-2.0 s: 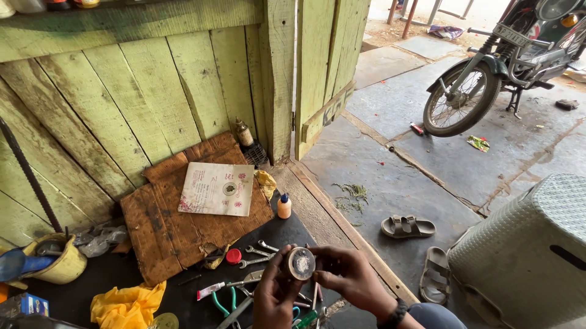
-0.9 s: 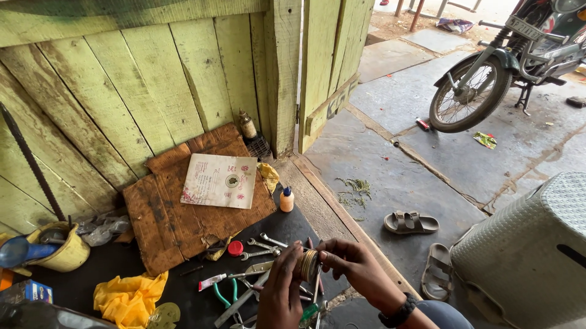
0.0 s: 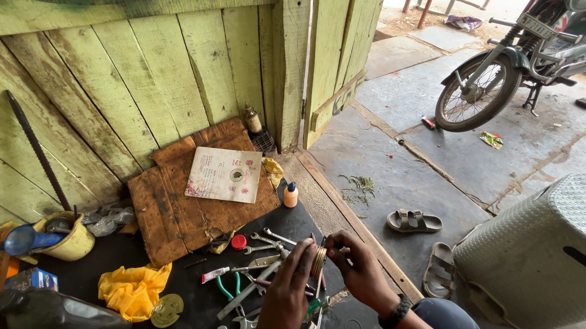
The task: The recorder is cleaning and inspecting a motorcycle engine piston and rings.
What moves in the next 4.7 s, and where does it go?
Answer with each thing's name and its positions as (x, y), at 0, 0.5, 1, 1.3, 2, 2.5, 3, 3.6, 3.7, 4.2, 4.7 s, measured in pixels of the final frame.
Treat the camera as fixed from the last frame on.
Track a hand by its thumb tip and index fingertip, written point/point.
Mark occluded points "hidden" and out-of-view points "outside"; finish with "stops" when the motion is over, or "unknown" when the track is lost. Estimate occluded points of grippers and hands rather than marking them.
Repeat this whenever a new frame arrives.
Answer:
metal engine piston: (316, 261) (315, 266) (311, 291) (316, 288) (309, 282) (300, 276) (299, 278) (305, 281) (305, 281) (304, 281) (303, 294)
left hand: (303, 279)/(312, 243) (304, 276)/(316, 247) (297, 297)/(322, 272) (302, 300)/(321, 267) (301, 260)/(318, 279) (285, 248)/(309, 269) (286, 249)/(307, 267) (294, 255)/(311, 271) (297, 256)/(312, 270) (299, 256)/(309, 267) (298, 256)/(315, 285)
right hand: (327, 254)/(325, 249) (334, 254)/(327, 253) (333, 291)/(333, 286) (335, 284)/(335, 280) (326, 281)/(329, 279) (320, 280)/(321, 280) (321, 276)/(317, 277) (324, 277)/(323, 278) (327, 274)/(324, 276) (321, 272)/(316, 269) (317, 293)/(320, 287)

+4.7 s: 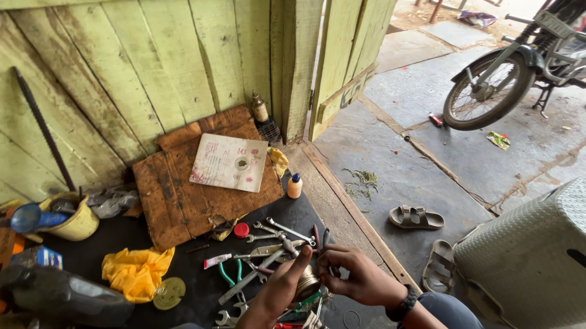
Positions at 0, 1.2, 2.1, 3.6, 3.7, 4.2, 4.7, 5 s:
metal engine piston: (307, 282) (303, 261) (306, 255) (303, 245) stops
thin piston ring: hidden hidden hidden hidden hidden (328, 241) (328, 224) (328, 225)
left hand: (304, 245)/(319, 274) (301, 241)/(304, 251) (291, 239)/(307, 250) (292, 239)/(306, 242) stops
right hand: (321, 282)/(325, 277) (309, 280)/(312, 251) (318, 266)/(318, 253) (326, 255)/(327, 246) (325, 256)/(327, 245) (325, 252)/(324, 243) (333, 245)/(325, 244) (336, 239)/(325, 245)

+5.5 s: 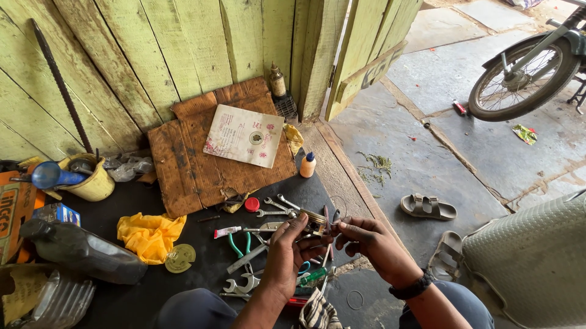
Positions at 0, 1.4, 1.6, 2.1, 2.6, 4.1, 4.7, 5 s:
thin piston ring: (335, 208) (334, 209) (334, 209) (336, 203) (342, 198) (332, 281) (340, 289) (344, 293)
right hand: (343, 223)/(333, 232) (343, 224)/(332, 231) (343, 223)/(331, 230) (345, 220)/(335, 225) (350, 213)/(349, 211) (334, 271)/(337, 270) (343, 284)/(341, 285) (354, 291)/(348, 289)

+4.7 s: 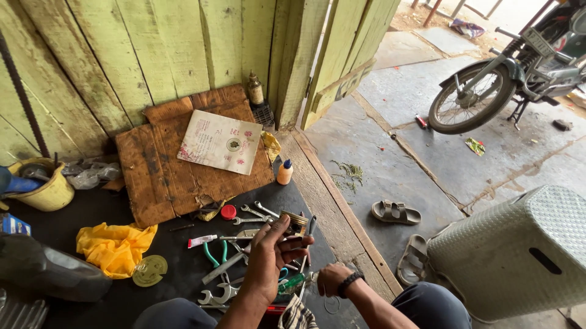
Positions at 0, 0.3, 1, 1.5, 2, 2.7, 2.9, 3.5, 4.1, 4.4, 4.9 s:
metal engine piston: (294, 226) (289, 225) (290, 224) (299, 225) (302, 226) (293, 232) (290, 238) (302, 238) (312, 234) (305, 230) (304, 232)
left hand: (283, 217)/(295, 224) (278, 217)/(291, 223) (280, 216)/(290, 224) (290, 220)/(299, 223) (301, 232)/(298, 220) (301, 242)/(290, 224) (294, 254)/(277, 236) (304, 255)/(288, 232) (316, 246)/(301, 229) (309, 238)/(296, 227) (316, 248)/(294, 227)
right hand: (322, 290)/(320, 292) (332, 297)/(326, 296) (309, 246)/(305, 237) (323, 231)/(316, 224) (325, 229)/(316, 220) (319, 235)/(309, 221) (311, 243)/(307, 223) (323, 246)/(316, 229) (333, 236)/(328, 221) (332, 227)/(320, 232) (321, 241)/(314, 230)

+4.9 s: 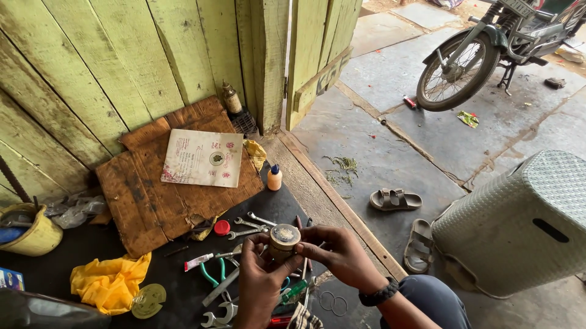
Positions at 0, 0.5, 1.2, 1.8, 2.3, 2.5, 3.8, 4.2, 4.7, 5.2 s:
metal engine piston: (284, 240) (285, 238) (281, 237) (289, 239) (300, 247) (301, 245) (283, 236) (290, 238) stops
left hand: (297, 255)/(274, 237) (295, 255)/(280, 236) (293, 258)/(272, 230) (299, 261)/(281, 233) (305, 269)/(288, 242) (304, 269)/(289, 238) (290, 250)/(274, 231) (298, 254)/(283, 236) stops
right hand: (300, 248)/(294, 237) (299, 254)/(299, 232) (325, 225)/(315, 228) (315, 237)/(308, 240) (318, 246)/(314, 251) (319, 245)/(317, 252) (307, 244)/(303, 227) (303, 252)/(306, 225) (307, 251)/(313, 223) (306, 250)/(316, 226)

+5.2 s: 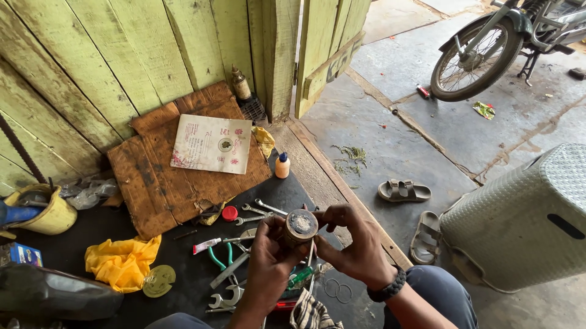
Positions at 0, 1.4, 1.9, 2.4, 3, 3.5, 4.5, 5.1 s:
metal engine piston: (300, 228) (303, 234) (306, 236) (303, 233) (307, 237) (308, 238) (311, 244) (310, 251)
left hand: (308, 245)/(291, 223) (303, 249)/(295, 240) (305, 248)/(301, 243) (312, 252)/(298, 230) (312, 249)/(301, 225) (301, 249)/(307, 231) (321, 264)/(308, 226) (300, 255)/(311, 234)
right hand: (315, 240)/(325, 215) (319, 226)/(312, 225) (317, 225)/(316, 221) (317, 224)/(315, 217) (321, 221)/(312, 215) (318, 221)/(306, 218) (325, 220)/(318, 222) (331, 244)/(327, 246)

